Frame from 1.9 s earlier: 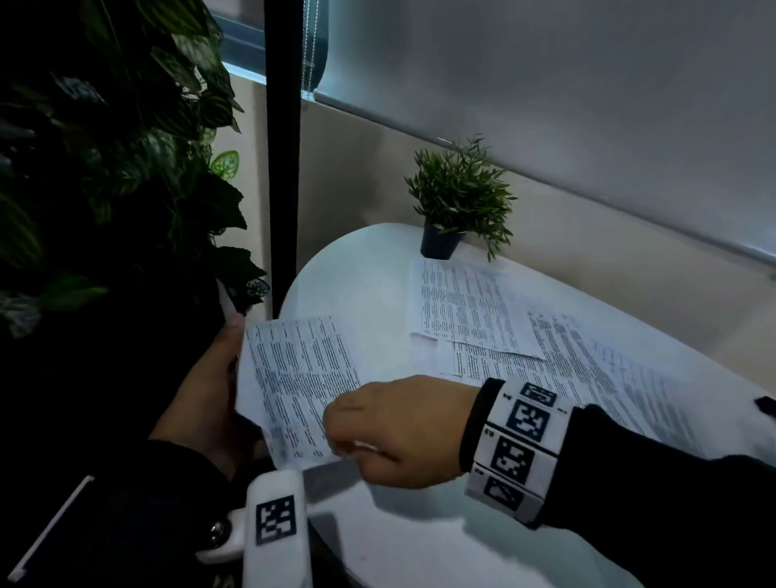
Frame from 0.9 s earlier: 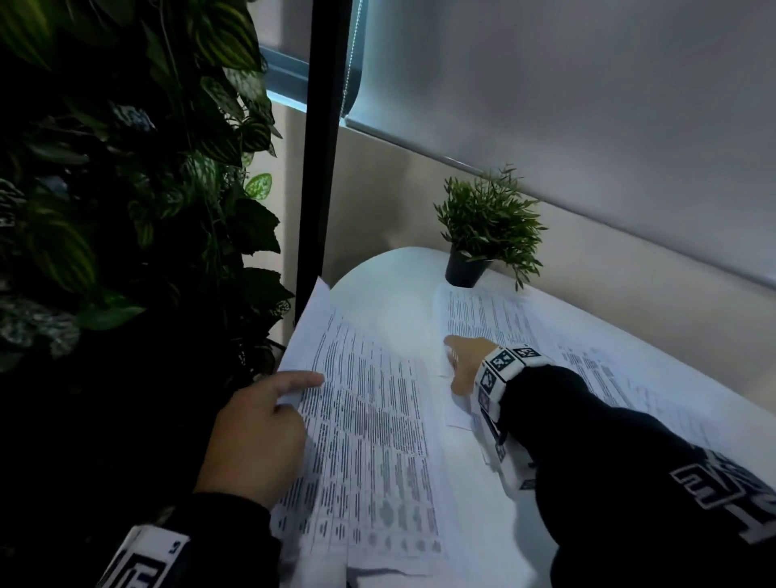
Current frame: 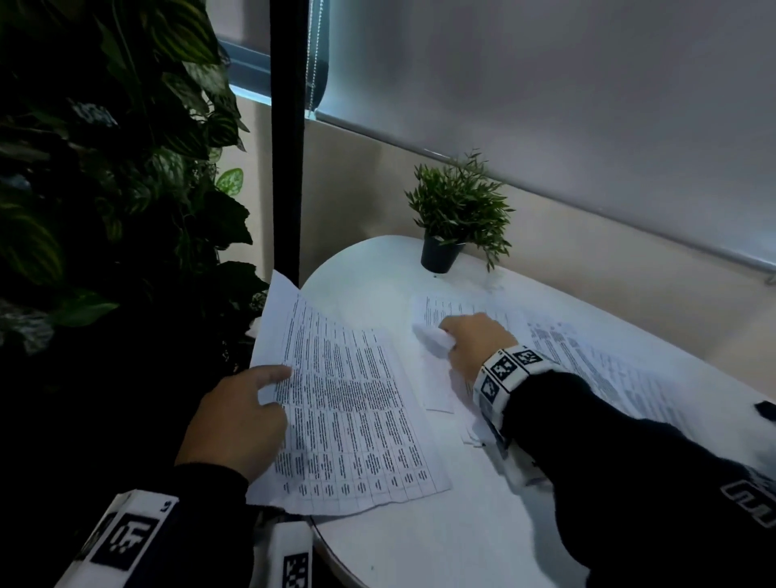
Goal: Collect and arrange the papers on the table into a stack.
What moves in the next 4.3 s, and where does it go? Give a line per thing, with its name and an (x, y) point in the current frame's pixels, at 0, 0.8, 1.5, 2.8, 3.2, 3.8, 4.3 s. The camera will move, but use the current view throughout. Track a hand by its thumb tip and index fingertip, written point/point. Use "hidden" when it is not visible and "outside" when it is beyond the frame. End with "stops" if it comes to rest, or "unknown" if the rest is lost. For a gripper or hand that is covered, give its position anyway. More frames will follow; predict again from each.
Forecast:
stack of printed sheets: (346, 406) (355, 419) (381, 427) (397, 428) (394, 438) (384, 435) (369, 436)
sheet with handwritten heading: hidden (516, 351) (399, 400) hidden hidden hidden hidden
printed table sheet: hidden hidden hidden hidden hidden (624, 427) (487, 367)
left hand: (268, 399)/(292, 362) (281, 397)/(283, 326) (350, 374)/(347, 397) (333, 413)/(334, 403) (320, 422)/(359, 399) (323, 424)/(313, 417) (324, 421)/(352, 394)
right hand: (455, 347)/(443, 340) (494, 417)/(484, 391) (342, 468)/(304, 448) (568, 424)/(593, 415) (585, 393)/(575, 365) (565, 471)/(572, 392) (464, 417)/(451, 385)

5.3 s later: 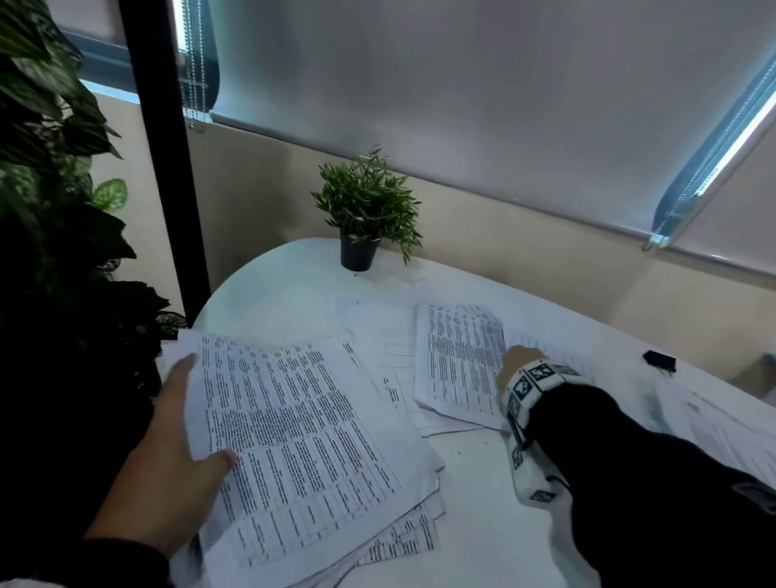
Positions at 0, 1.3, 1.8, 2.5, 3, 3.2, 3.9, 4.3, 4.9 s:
stack of printed sheets: (297, 443) (306, 440) (302, 447) (268, 412) (359, 341) (359, 360) (744, 385) (774, 493) (774, 493)
left hand: (232, 450)/(209, 362) (239, 442)/(255, 408) (241, 436)/(250, 419) (231, 420)/(239, 397) (275, 380)/(223, 304) (296, 401)/(286, 363) (429, 507)/(452, 487) (449, 428)/(454, 421) (510, 403)/(485, 406)
right hand: (504, 369)/(504, 368) (476, 346)/(476, 343) (448, 320)/(432, 283) (302, 469)/(319, 381) (450, 396)/(498, 327) (437, 428)/(479, 368) outside outside (663, 511)/(650, 469)

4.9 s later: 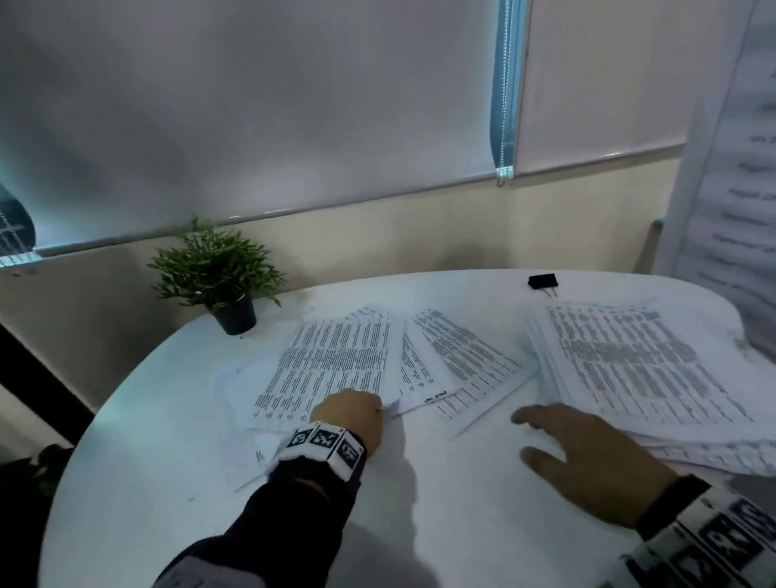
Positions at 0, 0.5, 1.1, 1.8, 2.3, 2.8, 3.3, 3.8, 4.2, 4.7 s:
thin bunch of printed sheets: (330, 367) (458, 426) (462, 459) (449, 472) (537, 331) (611, 369) hidden hidden hidden hidden
bundle of forms and printed sheets: hidden hidden hidden hidden (323, 390) (324, 399) (327, 403) (368, 371) (490, 375) (443, 462)
left hand: (386, 402)/(372, 414) (548, 514)/(517, 518) (362, 410)/(318, 425) (343, 427)/(342, 424) (354, 422)/(338, 425) (309, 418)/(262, 459) (299, 442)/(247, 423) (315, 422)/(311, 405) (318, 425)/(252, 440) (297, 452)/(232, 420)
right hand: (517, 446)/(504, 409) (514, 452)/(500, 388) (546, 495)/(502, 458) (503, 409)/(495, 412) (593, 371)/(622, 284) (690, 477)/(693, 434) (501, 352)/(499, 322) (410, 391)/(455, 337) (528, 385)/(535, 364) (500, 453)/(501, 419)

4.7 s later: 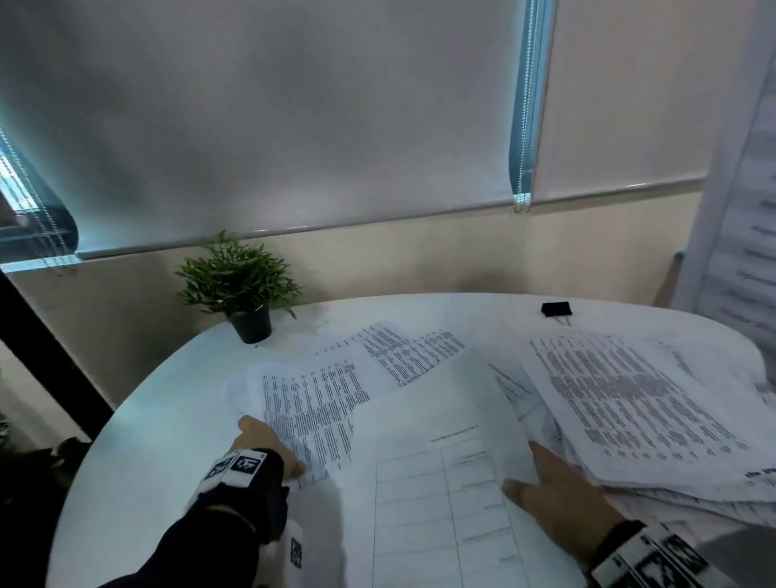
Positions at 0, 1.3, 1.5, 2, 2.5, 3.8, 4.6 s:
bundle of forms and printed sheets: (443, 485) (182, 480) (150, 542) (198, 553) (177, 547) (90, 520) (143, 532)
printed table sheet: (440, 381) (440, 381) (404, 373) (415, 377) (211, 404) hidden hidden
printed table sheet: hidden (328, 377) (328, 377) (328, 377) (328, 377) (47, 519) hidden
sheet with screenshot picture: hidden hidden hidden hidden hidden (234, 410) (292, 390)
left hand: (301, 463)/(241, 426) (175, 497)/(180, 451) (143, 556)/(122, 520) (145, 550)/(143, 523) (129, 498)/(158, 528) (109, 542)/(105, 562) (99, 553)/(33, 484)
right hand: (501, 481)/(505, 446) (278, 450)/(256, 394) (379, 416)/(380, 368) (424, 431)/(437, 374) (279, 459)/(232, 423) outside (288, 445)/(316, 400)

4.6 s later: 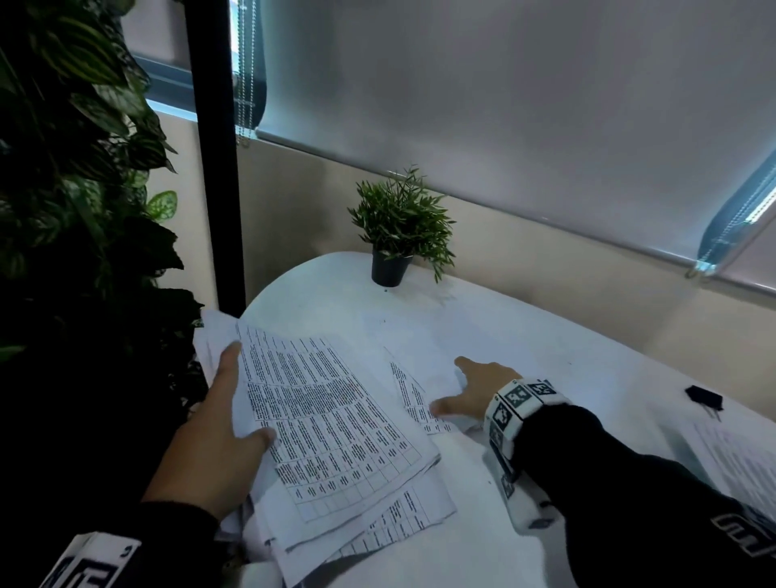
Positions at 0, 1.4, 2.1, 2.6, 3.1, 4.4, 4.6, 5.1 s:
sheet with screenshot picture: (455, 358) (488, 342) (401, 410) (323, 431) (320, 432) hidden hidden hidden
small sheaf of printed papers: hidden hidden hidden hidden hidden (433, 372) (436, 372) (491, 314)
left hand: (274, 426)/(241, 336) (260, 429)/(275, 385) (267, 346)/(301, 379) (253, 418)/(231, 372) (246, 432)/(284, 407) (268, 429)/(216, 368) (260, 436)/(228, 362) (263, 438)/(279, 396)
right hand: (434, 407)/(459, 375) (508, 345)/(500, 333) (457, 325)/(441, 315) (429, 402)/(453, 354) (477, 429)/(458, 382) (448, 393)/(501, 347) (470, 395)/(505, 349) (561, 329)/(560, 343)

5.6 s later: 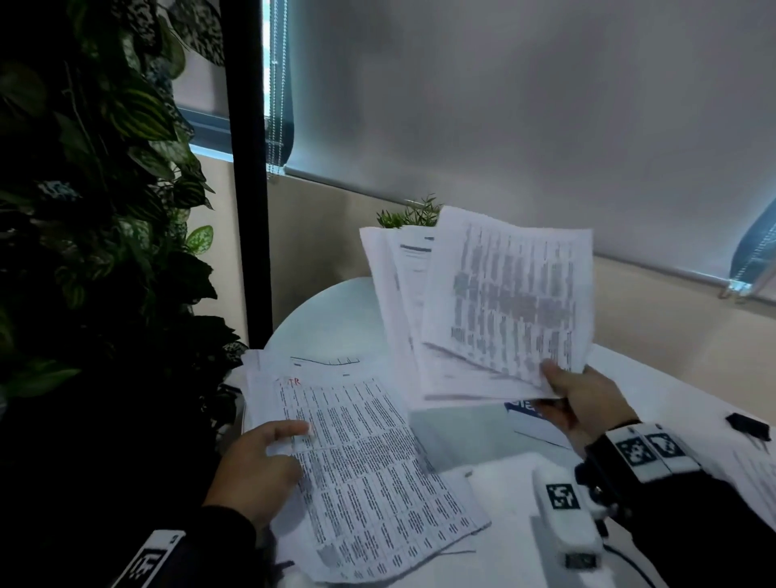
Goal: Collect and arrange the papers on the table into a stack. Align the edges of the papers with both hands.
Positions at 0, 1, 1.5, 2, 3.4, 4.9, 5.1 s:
bundle of forms and printed sheets: (361, 467) (405, 368) (421, 393) (408, 386) outside hidden hidden
thick pile of printed papers: (752, 479) (752, 479) (752, 479) (752, 479) outside (691, 467) (658, 484)
small sheaf of printed papers: (491, 309) (443, 376) hidden hidden hidden hidden hidden
left hand: (312, 453)/(313, 422) (336, 412)/(305, 349) (349, 392)/(328, 352) (346, 409)/(335, 372) outside/(661, 481) (616, 507)/(587, 427) (587, 508)/(551, 432)
right hand: (543, 362)/(540, 361) (459, 439)/(509, 360) (477, 412)/(498, 384) (467, 447)/(477, 409) outside (762, 538)/outside (745, 556)/outside

